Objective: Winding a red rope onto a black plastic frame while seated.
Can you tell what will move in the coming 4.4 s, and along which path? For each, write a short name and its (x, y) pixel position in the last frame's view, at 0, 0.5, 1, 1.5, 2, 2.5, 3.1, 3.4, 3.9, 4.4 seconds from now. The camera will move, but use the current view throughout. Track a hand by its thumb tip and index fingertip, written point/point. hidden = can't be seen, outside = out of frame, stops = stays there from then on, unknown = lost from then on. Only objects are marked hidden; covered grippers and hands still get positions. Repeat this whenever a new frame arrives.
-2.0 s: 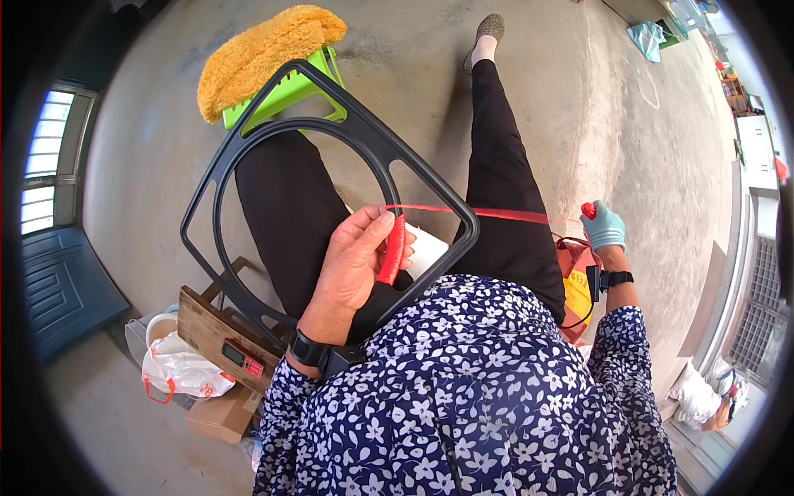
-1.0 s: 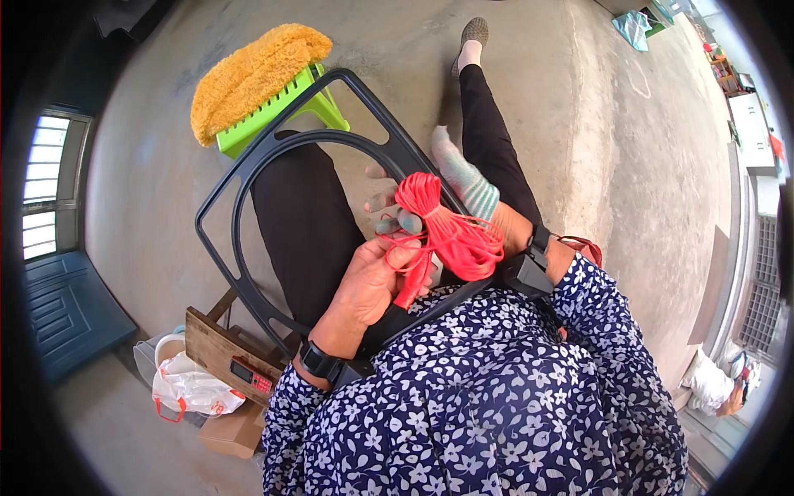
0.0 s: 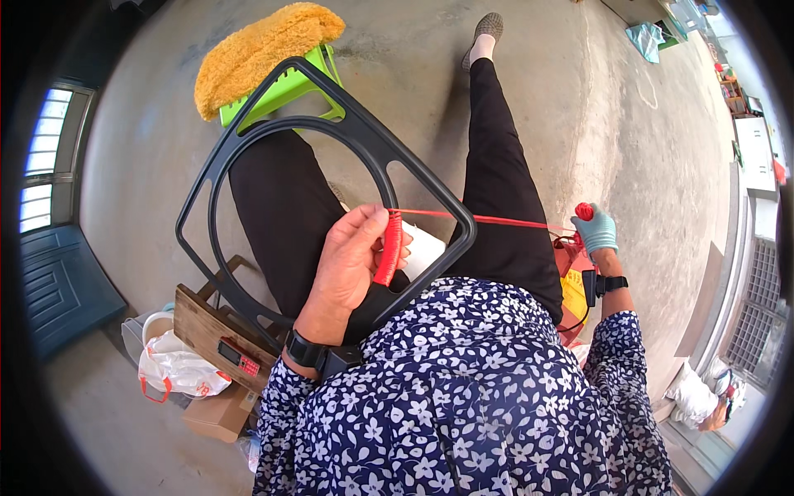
black plastic frame: (311, 213) (335, 208) (342, 206) (324, 209) (316, 211) (319, 212) (332, 210) (320, 207) (322, 208) (313, 210)
red rope bundle: (582, 223) (483, 156) (462, 216) (492, 246) (599, 226) (547, 181) (432, 222) (435, 231) (453, 236) (587, 220)
left hand: (377, 211)/(392, 215) (408, 221)/(414, 235) (419, 223)/(429, 224) (399, 212)/(407, 224) (389, 211)/(402, 217) (393, 222)/(395, 227) (406, 233)/(420, 235) (399, 226)/(407, 226) (401, 221)/(411, 229) (389, 218)/(403, 224)
right hand: (575, 218)/(586, 210) (502, 137)/(501, 131) (458, 135)/(404, 161) (478, 226)/(474, 225) (605, 200)/(599, 205) (554, 159)/(556, 152) (430, 132)/(385, 163) (418, 217)/(414, 196) (455, 201)/(440, 211) (600, 184)/(585, 190)

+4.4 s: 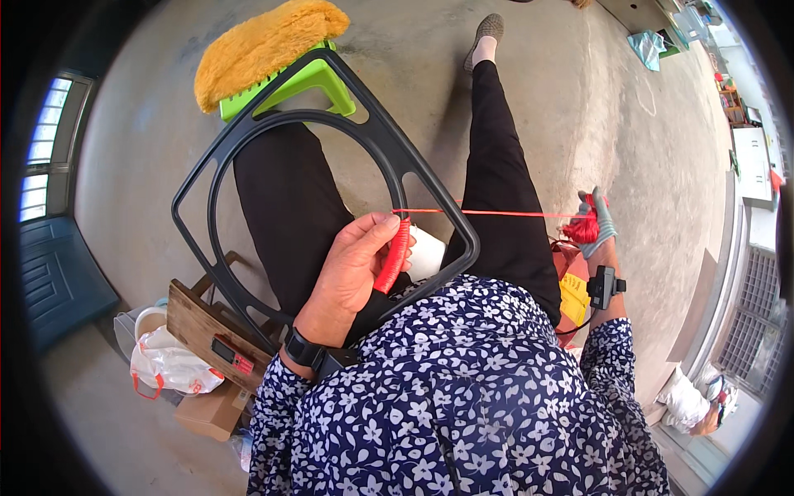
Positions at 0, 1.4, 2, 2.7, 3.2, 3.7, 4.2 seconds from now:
black plastic frame: (313, 207) (335, 208) (324, 198) (330, 200) (337, 197) (331, 200) (328, 202)
red rope bundle: (583, 223) (463, 215) (527, 206) (509, 162) (429, 217) (444, 242) (502, 194)
left hand: (389, 217)/(403, 223) (436, 210)/(441, 223) (405, 212)/(413, 221) (405, 212)/(409, 222) (406, 213)/(418, 212) (412, 216)/(416, 226) (405, 211)/(413, 222)
right hand: (598, 188)/(582, 193) (450, 198)/(431, 172) (531, 172)/(517, 179) (513, 154)/(520, 143) (442, 126)/(390, 149) (443, 235)/(443, 220) (531, 166)/(507, 169)

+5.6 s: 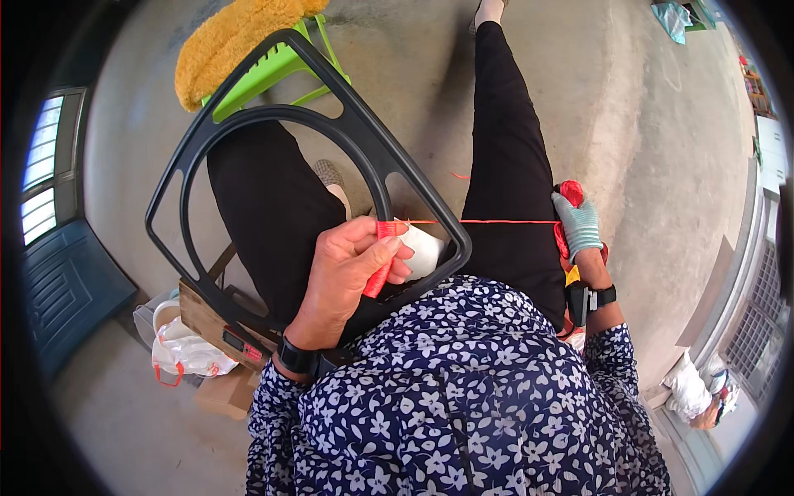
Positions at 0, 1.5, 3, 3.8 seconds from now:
black plastic frame: (295, 208) (312, 209) (318, 198) (347, 205)
red rope bundle: (568, 211) (562, 224) (586, 219) (588, 242)
left hand: (392, 236)/(403, 225) (393, 221)/(412, 232) (455, 237)/(475, 248) (449, 240)/(470, 252)
right hand: (556, 191)/(560, 190) (560, 209)/(567, 209) (578, 216)/(587, 203) (587, 237)/(599, 221)

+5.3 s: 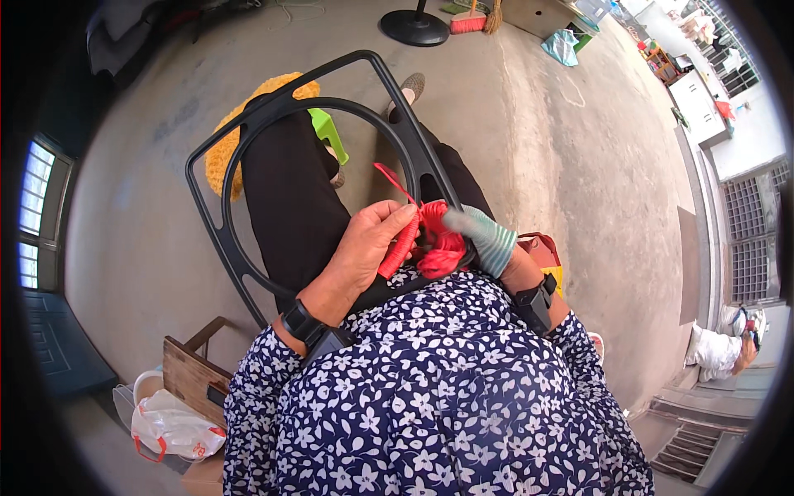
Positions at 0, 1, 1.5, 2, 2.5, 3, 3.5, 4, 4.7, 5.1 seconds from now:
black plastic frame: (325, 192) (332, 187) (332, 188) (328, 189) (324, 187) (341, 187) (336, 188) stops
red rope bundle: (439, 239) (469, 165) (442, 207) (438, 231) (539, 218) (475, 164) (451, 213) (437, 242) (526, 225) (516, 216)
left hand: (408, 206)/(415, 219) (418, 209)/(419, 218) (418, 217)/(427, 221) (413, 205)/(419, 211) (408, 200)/(418, 209) (425, 209)/(426, 220) (419, 211)/(429, 211) (413, 202)/(420, 212) stops
right hand: (444, 213)/(430, 214) (473, 156)/(482, 146) (453, 146)/(406, 155) (440, 232)/(433, 219) (569, 198)/(545, 199) (473, 158)/(481, 151) (454, 149)/(411, 156) (439, 228)/(437, 214) (552, 194)/(518, 190) (522, 191)/(516, 188)

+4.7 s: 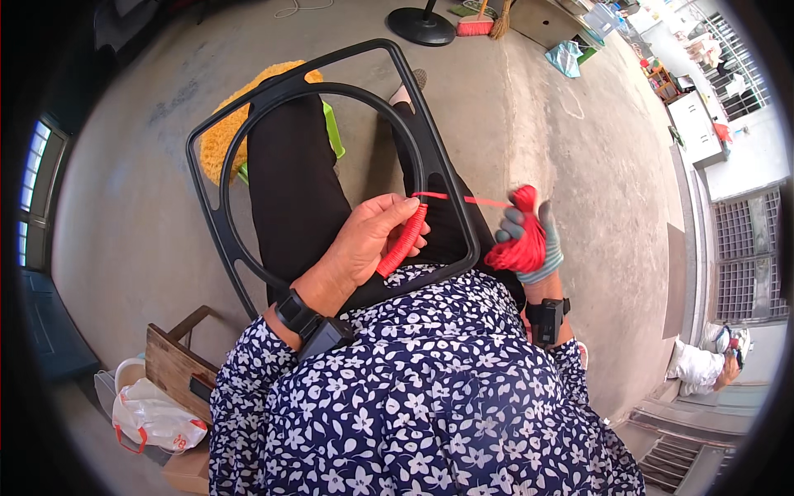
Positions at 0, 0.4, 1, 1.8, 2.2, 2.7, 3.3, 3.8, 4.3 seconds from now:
black plastic frame: (325, 181) (331, 179) (346, 180) (331, 181) (329, 181) (316, 184) (316, 182) (332, 182) (321, 186)
red rope bundle: (522, 232) (513, 223) (447, 215) (439, 222) (513, 245) (504, 228) (539, 191) (406, 163) (438, 212)
left hand: (410, 199)/(419, 215) (414, 197)/(418, 210) (423, 204)/(430, 210) (415, 207)/(418, 215) (414, 200)/(421, 214) (408, 191)/(422, 203) (422, 189)/(431, 207) (433, 202)/(444, 217) (421, 192)/(423, 202)
right hand: (550, 203)/(517, 197) (520, 198)/(514, 195) (451, 138)/(413, 166) (432, 230)/(433, 213) (513, 235)/(501, 231) (531, 195)/(512, 192) (546, 170)/(543, 167) (461, 164)/(439, 171) (442, 209)/(430, 192)

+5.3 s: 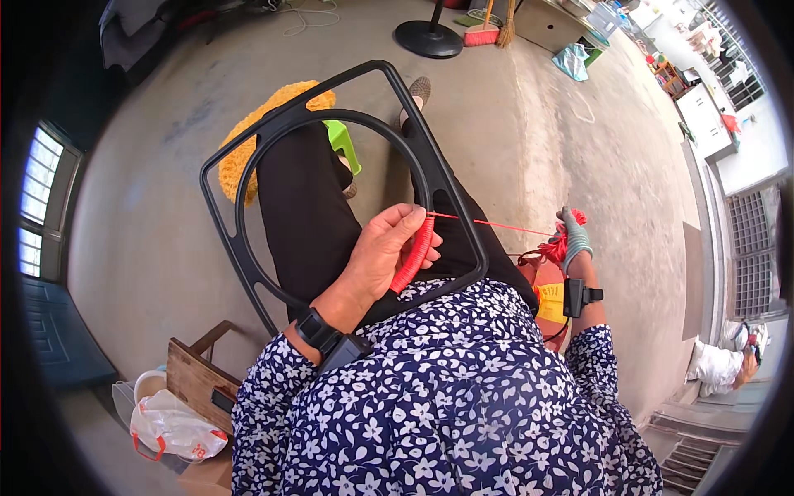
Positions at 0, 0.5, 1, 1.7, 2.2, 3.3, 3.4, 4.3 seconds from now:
black plastic frame: (337, 203) (334, 196) (317, 201) (340, 201) (313, 220) (309, 218) (310, 218) (326, 213)
red rope bundle: (562, 238) (485, 230) (468, 194) (457, 182) (439, 220) (543, 215) (533, 216) (441, 210)
left hand: (415, 211)/(424, 222) (439, 204)/(443, 215) (414, 180)/(421, 191) (441, 197)/(449, 208) (407, 210)/(415, 216) (385, 212)/(397, 224) (386, 209)/(396, 221) (409, 227)/(416, 221)
right hand: (566, 205)/(560, 213) (472, 189)/(452, 199) (444, 166)/(433, 177) (444, 153)/(410, 167) (436, 215)/(421, 204) (543, 187)/(530, 191) (531, 185)/(521, 192) (417, 165)/(384, 177)

